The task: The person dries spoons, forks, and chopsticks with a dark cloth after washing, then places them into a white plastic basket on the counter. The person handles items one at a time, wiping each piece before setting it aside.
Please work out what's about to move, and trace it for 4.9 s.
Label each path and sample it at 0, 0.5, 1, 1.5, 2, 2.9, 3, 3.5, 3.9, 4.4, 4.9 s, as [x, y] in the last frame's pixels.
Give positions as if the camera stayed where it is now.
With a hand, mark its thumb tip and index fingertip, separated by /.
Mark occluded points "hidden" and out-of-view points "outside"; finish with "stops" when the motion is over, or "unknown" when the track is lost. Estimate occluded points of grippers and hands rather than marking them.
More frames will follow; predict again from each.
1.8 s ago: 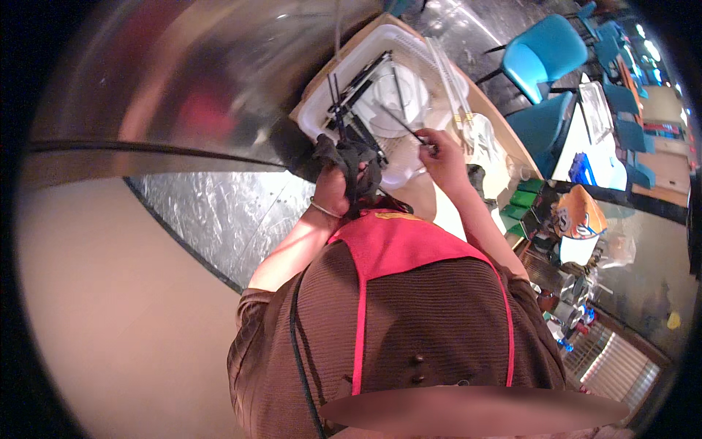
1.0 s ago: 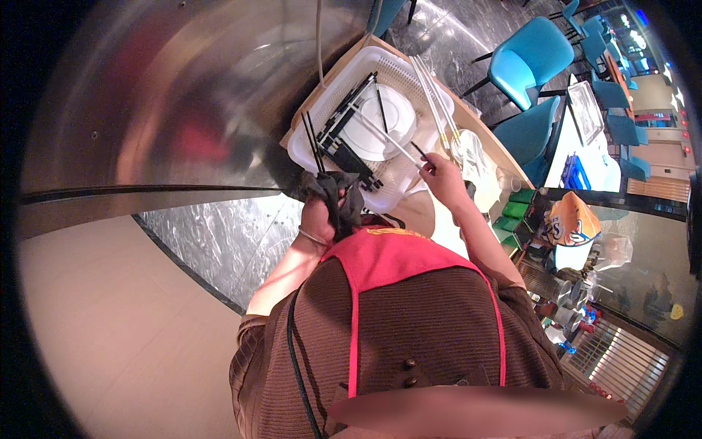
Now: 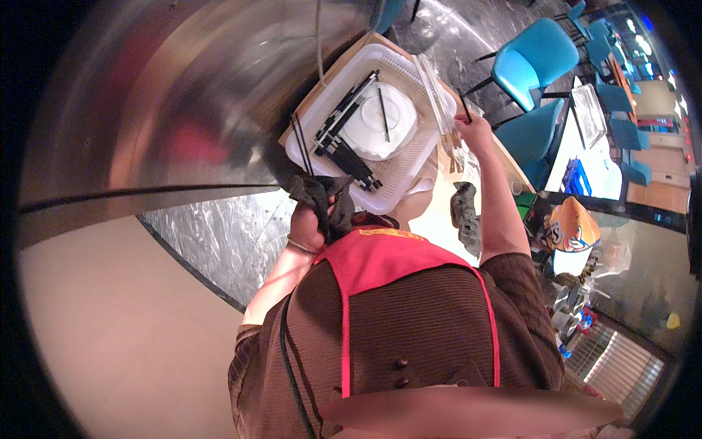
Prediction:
dark wiping cloth: [327, 201] [312, 208] [293, 221] [308, 209] [320, 208] [314, 209] [314, 210] [319, 215] [323, 214] [332, 213] [391, 206]
small bunch of black chopsticks: [304, 151] [283, 154] [261, 174] [288, 152] [303, 151] [302, 156] [308, 155] [310, 157] [315, 156] [323, 154] [404, 146]
pair of black chopsticks: [466, 111] [382, 124] [373, 113] [423, 121] [448, 170] [460, 108] [456, 106] [450, 102] [457, 107] [469, 142] [412, 145]
white chopstick: [349, 108] [349, 108] [343, 113] [397, 126] [425, 167] [437, 104] [445, 105] [436, 98] [442, 103] hidden hidden
left hand: [319, 194]/[325, 190] [303, 201]/[310, 199] [281, 219]/[288, 212] [303, 203]/[308, 197] [315, 201]/[320, 194] [317, 214]/[321, 205] [323, 214]/[325, 202] [317, 209]/[329, 203] [322, 209]/[334, 204] [332, 205]/[347, 199] [398, 209]/[407, 213]
right hand: [457, 120]/[459, 118] [370, 100]/[365, 100] [357, 84]/[355, 90] [406, 86]/[402, 104] [423, 187]/[417, 175] [452, 117]/[452, 120] [449, 118]/[450, 119] [451, 120]/[450, 114] [455, 123]/[455, 119] [462, 102]/[449, 108] [386, 164]/[370, 176]

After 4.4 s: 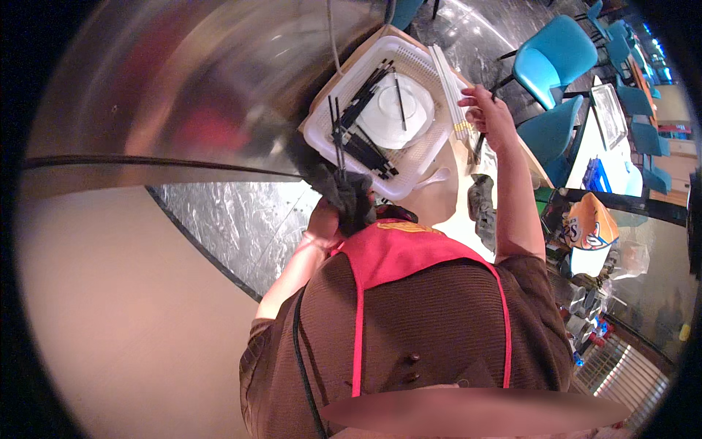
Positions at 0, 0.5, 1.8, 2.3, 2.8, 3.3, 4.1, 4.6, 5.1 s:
dark wiping cloth: [346, 195] [402, 188] [453, 159] [485, 261] [503, 273] [439, 248] [357, 230] [274, 215] [261, 200]
small bunch of black chopsticks: [338, 137] [415, 129] [467, 232] [510, 216] [593, 289] [622, 308] hidden hidden hidden
pair of black chopsticks: [484, 130] [423, 128] hidden hidden hidden hidden hidden hidden hidden
left hand: [345, 187]/[361, 182] [409, 191]/[419, 196] [466, 149]/[485, 159] [500, 276]/[494, 283] [501, 288]/[494, 299] [444, 236]/[447, 249] [347, 221]/[368, 206] [255, 216]/[274, 196] [239, 195]/[259, 183]
right hand: [475, 89]/[463, 96] [397, 145]/[382, 158] [463, 255]/[458, 269] [523, 269]/[513, 260] [617, 303]/[610, 299] [629, 310]/[625, 313] [609, 256]/[615, 250] [412, 132]/[414, 122] [409, 113]/[413, 110]

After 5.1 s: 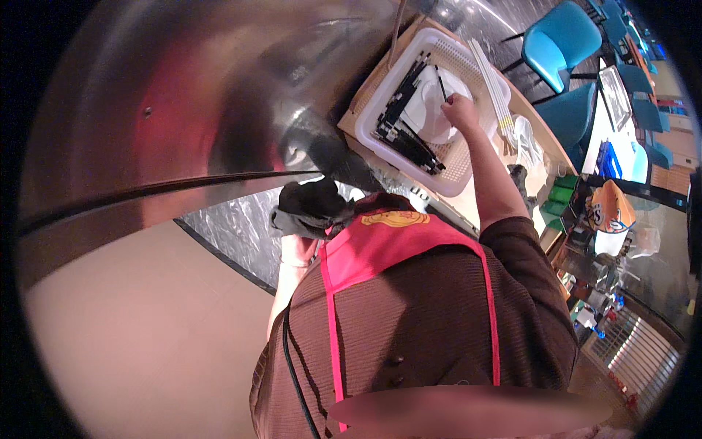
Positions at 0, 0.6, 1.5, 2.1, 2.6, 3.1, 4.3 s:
dark wiping cloth: [311, 207] [334, 197] [339, 203] [335, 195] [334, 192] [357, 177] [405, 159]
single black chopstick: [442, 88] [465, 106] hidden hidden hidden hidden hidden
large bundle of black chopsticks: [412, 149] [412, 149] [410, 154] [429, 145] [434, 125] [473, 138] [511, 174]
left hand: [286, 204]/[306, 189] [314, 193]/[336, 181] [314, 202]/[333, 190] [317, 195]/[327, 183] [310, 189]/[330, 178] [339, 176]/[356, 161] [488, 199]/[487, 205]
right hand: [447, 105]/[450, 102] [484, 108]/[478, 103] [401, 157]/[406, 149] [412, 144]/[413, 146] [428, 115]/[418, 117] [465, 126]/[454, 126] [484, 165]/[481, 164]

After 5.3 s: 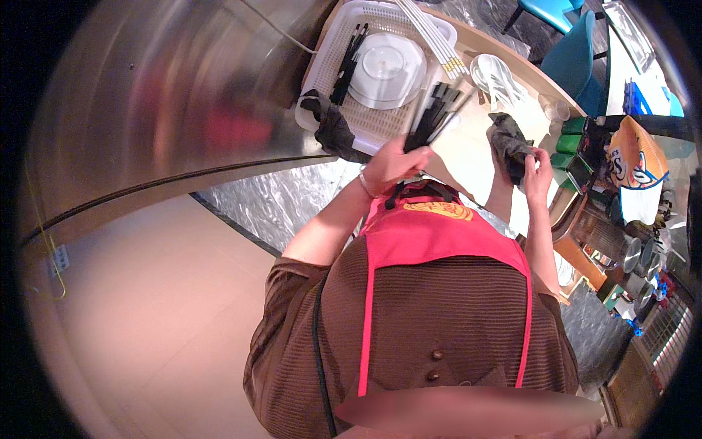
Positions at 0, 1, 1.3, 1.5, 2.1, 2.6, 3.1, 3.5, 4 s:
dark wiping cloth: [332, 127] [332, 127] [336, 172] [352, 180] [474, 204] [511, 182] [509, 172] [508, 177] [521, 176]
crumpled dark gray cloth: [511, 146] [392, 105] [405, 115] stops
large bundle of black chopsticks: [423, 132] [295, 121] [308, 138] [316, 147] [475, 140] [489, 167] [504, 185] [509, 175] [531, 193]
left hand: [425, 153]/[427, 155] [318, 136]/[317, 135] [318, 173]/[319, 163] [328, 183]/[329, 174] [467, 173]/[462, 166] [486, 187]/[480, 188] [497, 189]/[495, 177] [497, 167]/[502, 162] [520, 208]/[526, 205]
right hand: [530, 155]/[532, 149] [368, 110]/[365, 96] [330, 167]/[312, 157] [358, 197]/[356, 180] [504, 226]/[492, 223] [531, 228]/[535, 224] [534, 230]/[532, 227] [534, 233]/[533, 228] [550, 219]/[549, 210]

